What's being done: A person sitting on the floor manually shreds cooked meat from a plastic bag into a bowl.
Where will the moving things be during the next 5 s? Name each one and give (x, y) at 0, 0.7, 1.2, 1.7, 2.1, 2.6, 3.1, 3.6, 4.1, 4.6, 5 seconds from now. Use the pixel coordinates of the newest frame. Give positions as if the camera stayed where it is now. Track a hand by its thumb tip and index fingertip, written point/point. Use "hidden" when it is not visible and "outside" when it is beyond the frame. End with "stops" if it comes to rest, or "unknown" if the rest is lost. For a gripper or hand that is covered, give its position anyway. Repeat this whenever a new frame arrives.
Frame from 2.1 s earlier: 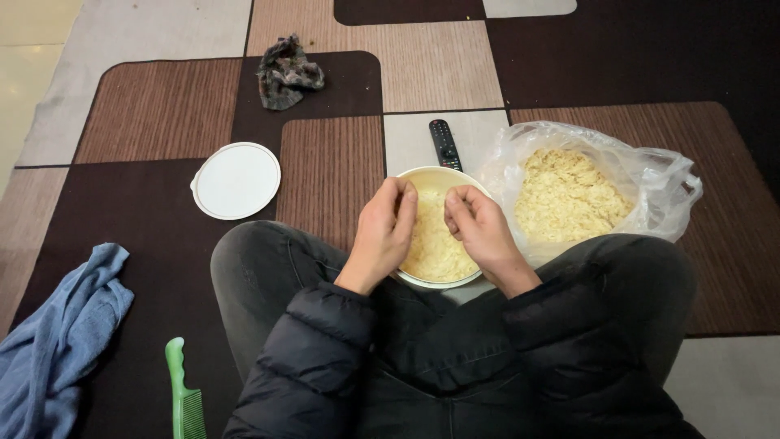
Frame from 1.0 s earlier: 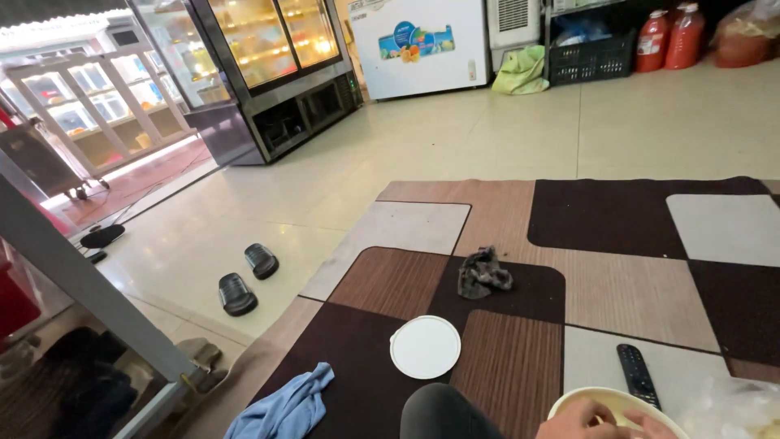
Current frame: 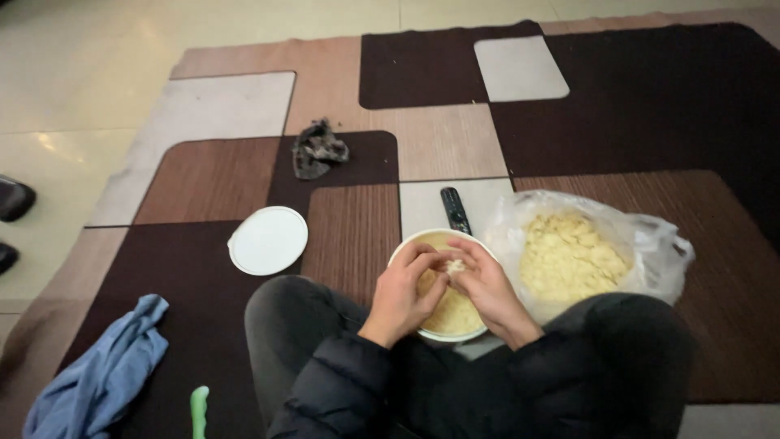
pale piece of cooked meat: (455, 266) (438, 262) (460, 269) (456, 273) (445, 274) (446, 271) (444, 269) (441, 266) (461, 270) (454, 265) (449, 261)
left hand: (444, 280)/(448, 264) (432, 264)/(431, 267) (434, 266)/(431, 268) (427, 259)/(427, 262) (437, 270)/(435, 271) (428, 261)/(428, 262) (425, 260)/(428, 261) (437, 270)/(434, 267) (438, 272)/(434, 271) (417, 254)/(421, 256) (435, 264)/(432, 258)
right hand: (453, 281)/(448, 244) (441, 267)/(439, 262) (441, 265)/(440, 266) (466, 249)/(446, 254) (445, 279)/(442, 251) (452, 272)/(442, 257) (444, 267)/(437, 264) (444, 267)/(442, 267) (444, 268)/(442, 269) (463, 252)/(457, 256) (450, 262)/(448, 262)

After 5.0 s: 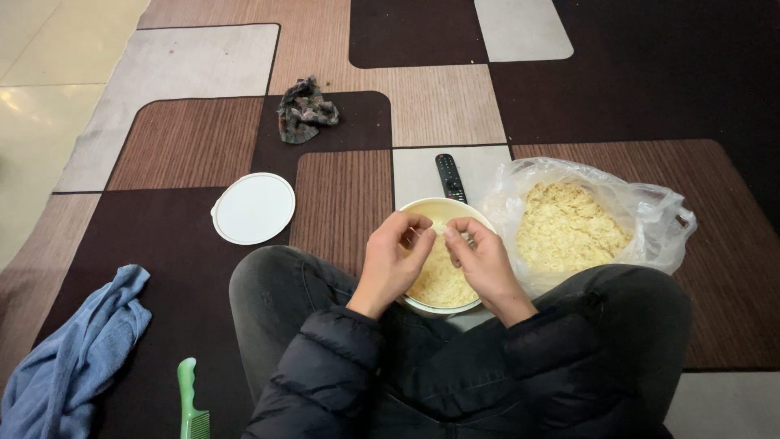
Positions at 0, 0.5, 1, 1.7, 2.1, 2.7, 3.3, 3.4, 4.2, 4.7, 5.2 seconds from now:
pale piece of cooked meat: (446, 230) (444, 232) (442, 233) (466, 235) (451, 250) (439, 239) (439, 234) (439, 234) (452, 237) (461, 239) (437, 238)
left hand: (431, 235)/(429, 228) (408, 217)/(414, 223) (434, 240)/(431, 239) (424, 230)/(421, 221) (441, 251)/(439, 246) (431, 240)/(430, 240) (424, 230)/(424, 232) (421, 226)/(421, 228) (420, 224)/(421, 226) (397, 213)/(404, 216) (428, 237)/(425, 238)
right hand: (447, 232)/(444, 232) (459, 224)/(451, 228) (444, 232)/(438, 237) (441, 235)/(450, 221) (467, 214)/(443, 212) (445, 237)/(441, 216) (448, 233)/(439, 221) (447, 235)/(439, 222) (453, 226)/(443, 220) (441, 234)/(437, 237) (440, 231)/(439, 235)

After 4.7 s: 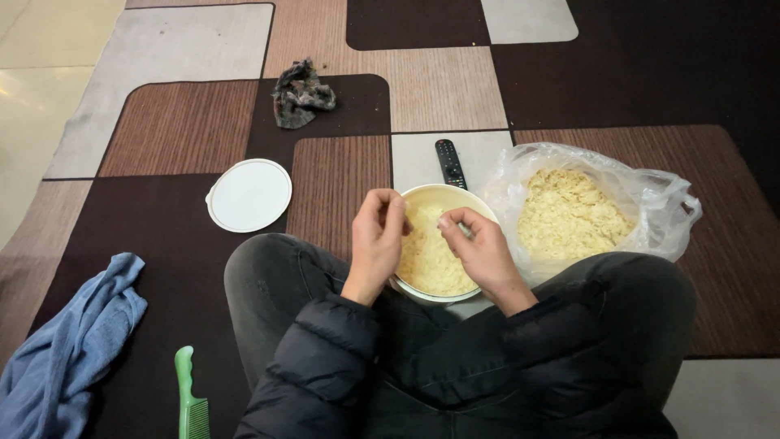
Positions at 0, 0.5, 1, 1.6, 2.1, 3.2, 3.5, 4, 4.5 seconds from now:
pale piece of cooked meat: (463, 228) (439, 227) hidden hidden (457, 230) (445, 220) (442, 217) (443, 229) hidden
left hand: (398, 201)/(405, 204) (429, 226)/(426, 227) (428, 219)/(422, 218) (410, 207)/(413, 209) (425, 220)/(425, 212) (425, 216)/(425, 216) (439, 229)/(436, 216) (423, 215)/(425, 215) (421, 214)/(422, 215)
right hand: (443, 222)/(439, 226) (442, 220)/(440, 224) (448, 218)/(444, 218) (450, 219)/(445, 223) (461, 203)/(452, 201) (447, 224)/(441, 205) stops

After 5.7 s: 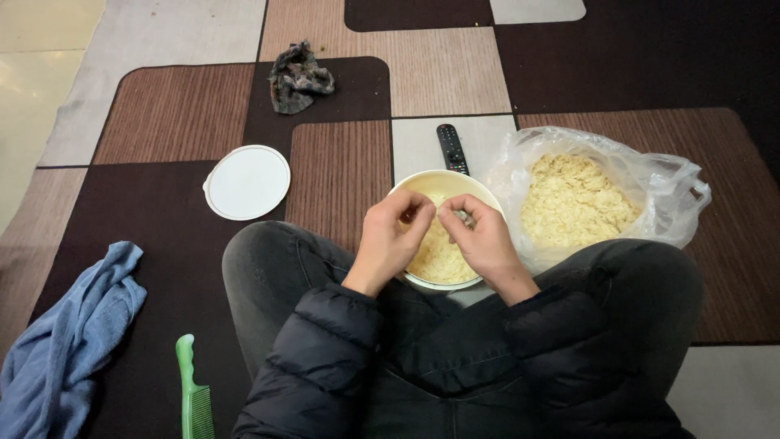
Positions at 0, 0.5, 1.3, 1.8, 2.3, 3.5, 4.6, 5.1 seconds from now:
pale piece of cooked meat: (461, 216) hidden hidden (463, 213) (463, 212) (446, 222) (446, 203) (450, 222)
left hand: (431, 212)/(431, 211) (418, 203)/(418, 204) (420, 203)/(423, 208) (428, 210)/(427, 212) (432, 209)/(431, 207) (437, 217)/(436, 212) (425, 204)/(424, 188) (437, 220)/(439, 196)
right hand: (443, 213)/(441, 212) (447, 204)/(444, 209) (457, 197)/(451, 202) (443, 206)/(441, 208) (445, 206)/(441, 208) (455, 214)/(448, 186) (451, 201)/(447, 202) (470, 191)/(449, 181)

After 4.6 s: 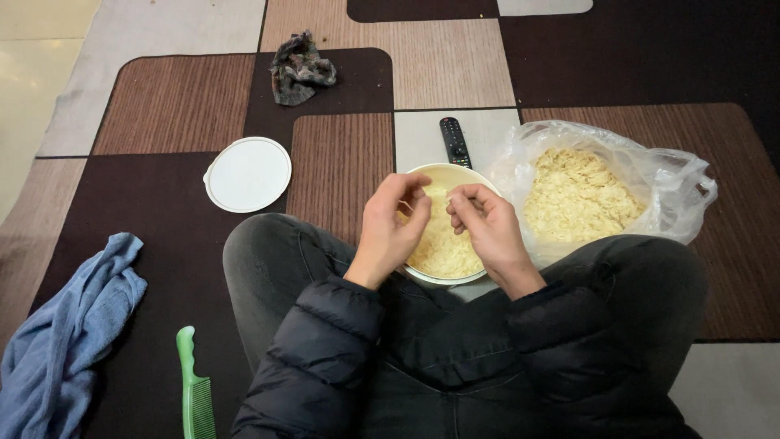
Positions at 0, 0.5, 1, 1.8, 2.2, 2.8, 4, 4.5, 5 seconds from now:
pale piece of cooked meat: (450, 199) (453, 217) (440, 202) (453, 212) (459, 216) (442, 205) (446, 199) (442, 205) (449, 198)
left hand: (428, 200)/(428, 183) (440, 216)/(443, 192) (431, 203)/(431, 204) (426, 196)/(426, 198) (426, 198)/(428, 189) (436, 204)/(436, 204) (441, 206)/(435, 209) (431, 198)/(429, 199) (429, 200)/(428, 202)
right hand: (455, 197)/(450, 198) (474, 187)/(453, 177) (445, 210)/(442, 191) (455, 204)/(449, 187) (476, 187)/(453, 179) (450, 206)/(445, 189) (454, 199)/(444, 203) (452, 201)/(447, 198) (459, 193)/(452, 199)

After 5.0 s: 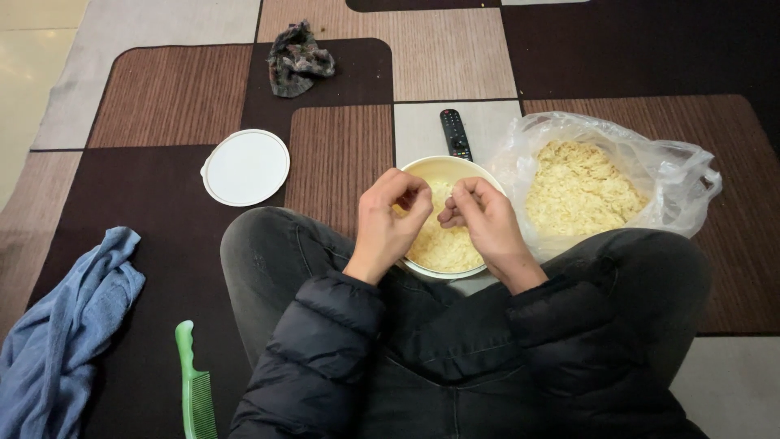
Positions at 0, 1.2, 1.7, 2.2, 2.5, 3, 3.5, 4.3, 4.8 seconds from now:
left hand: (428, 194)/(427, 196) (439, 202)/(436, 199) (412, 184)/(415, 184) (433, 195)/(430, 182) (434, 198)/(435, 195) (416, 184)/(422, 179) (434, 203)/(437, 190) (431, 204)/(435, 196) (412, 183)/(404, 137)
right hand: (459, 187)/(452, 193) (450, 195)/(449, 195) (462, 186)/(458, 192) (462, 185)/(458, 197) (473, 179)/(459, 191) (481, 176)/(474, 173) (558, 137)/(547, 129) (532, 202)/(543, 200) (546, 183)/(551, 174)

